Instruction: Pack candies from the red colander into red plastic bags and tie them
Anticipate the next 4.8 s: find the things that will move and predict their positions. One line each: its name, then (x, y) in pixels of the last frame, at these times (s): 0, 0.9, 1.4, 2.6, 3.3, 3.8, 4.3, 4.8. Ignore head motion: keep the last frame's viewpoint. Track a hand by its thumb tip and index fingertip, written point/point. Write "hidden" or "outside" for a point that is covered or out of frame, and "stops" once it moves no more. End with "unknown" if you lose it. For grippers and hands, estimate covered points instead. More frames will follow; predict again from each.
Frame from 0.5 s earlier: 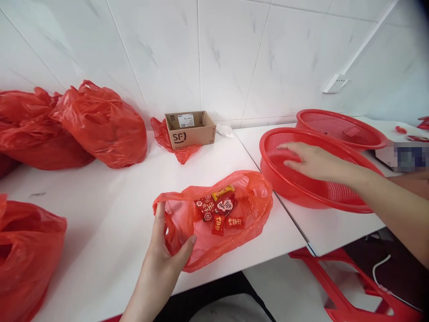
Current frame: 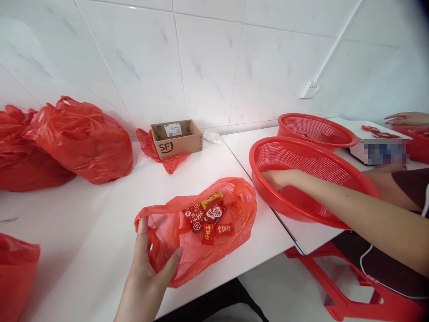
small red plastic bag: (198, 228) (197, 231) (197, 234) (173, 204) (139, 214) (143, 212) (176, 204) (175, 226)
left hand: (179, 236)/(143, 213) (176, 244)/(143, 217) (147, 260)/(144, 238) (77, 241)/(91, 246) (161, 175)/(170, 141) (152, 138)/(156, 167) (136, 179)/(159, 169) (96, 256)/(111, 259)

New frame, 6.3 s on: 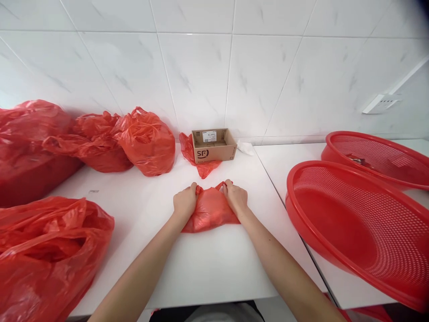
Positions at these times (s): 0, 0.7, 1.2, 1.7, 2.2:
left hand: (200, 195)/(195, 191) (199, 195)/(195, 190) (198, 194)/(194, 189) (196, 192)/(192, 189) (182, 184)/(185, 191)
right hand: (225, 185)/(226, 186) (206, 190)/(219, 174) (206, 198)/(214, 183) (235, 177)/(230, 177) (249, 173)/(246, 168)

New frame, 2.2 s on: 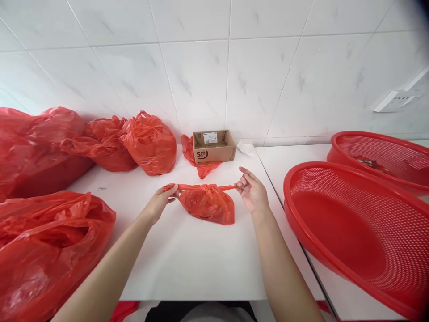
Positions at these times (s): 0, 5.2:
left hand: (179, 182)/(183, 189) (12, 267)/outside
right hand: (244, 173)/(241, 168) (233, 183)/(237, 172)

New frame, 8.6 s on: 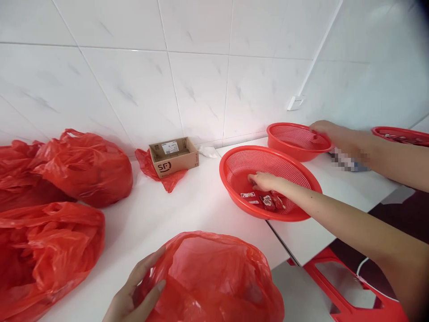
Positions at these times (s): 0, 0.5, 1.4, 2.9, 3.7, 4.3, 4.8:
small red plastic bag: (213, 280) (211, 263) (209, 270) (206, 270) stops
dark red candy packet with white heart: (249, 195) (235, 192) (184, 270) stops
white and pink candy packet: hidden hidden (241, 176) (209, 273) stops
dark red candy packet with white print: (267, 200) (267, 200) (267, 200) (245, 188) (208, 251) stops
red and gold candy packet: hidden hidden (274, 204) (274, 204) (276, 192) (255, 186) (252, 188)
left hand: (161, 271)/(162, 249) (170, 258)/(161, 235) (168, 270)/(157, 240) (168, 273)/(154, 242) (164, 278)/(151, 247) stops
right hand: (255, 189)/(251, 185) (242, 192)/(239, 189) (247, 180)/(241, 178) (248, 187)/(245, 177) (275, 200)/(267, 185) (268, 195)/(261, 190) (259, 200)/(254, 195)

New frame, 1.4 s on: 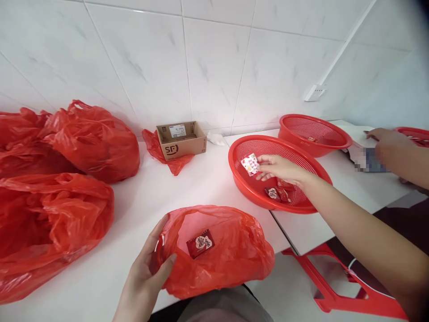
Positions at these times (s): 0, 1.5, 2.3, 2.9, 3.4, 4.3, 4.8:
white and pink candy packet: (251, 165) (212, 253) stops
dark red candy packet with white print: (272, 192) (255, 177) (209, 234) stops
red and white patterned candy packet: hidden hidden hidden (270, 192) (271, 186) (198, 247) (198, 247)
red and gold candy packet: (284, 192) (284, 192) (284, 185) (263, 177) (260, 178) (260, 178) (257, 181)
left hand: (176, 245)/(165, 218) (176, 248)/(162, 219) (173, 252)/(159, 223) (174, 251)/(161, 223) (173, 253)/(160, 225) stops
right hand: (257, 169)/(251, 166) (260, 175)/(256, 165) (283, 192)/(275, 177) (276, 186)/(269, 180) (267, 190)/(262, 185) (252, 171)/(244, 161) unknown

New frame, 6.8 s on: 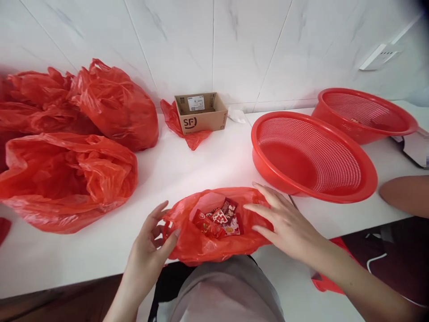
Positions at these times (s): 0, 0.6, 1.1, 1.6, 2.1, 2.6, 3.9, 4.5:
small red plastic bag: (216, 225) (216, 216) (205, 217) (178, 222) (173, 226) (171, 220) (194, 237) (184, 209)
left hand: (178, 227)/(169, 207) (202, 228)/(203, 214) (152, 220)/(154, 220) unknown
right hand: (258, 221)/(246, 206) (227, 209)/(225, 199) (251, 206)/(234, 186) (272, 167)/(249, 159) (224, 199)/(218, 183) (270, 110)/(259, 127) (260, 118)/(268, 115) (191, 127)/(196, 119)

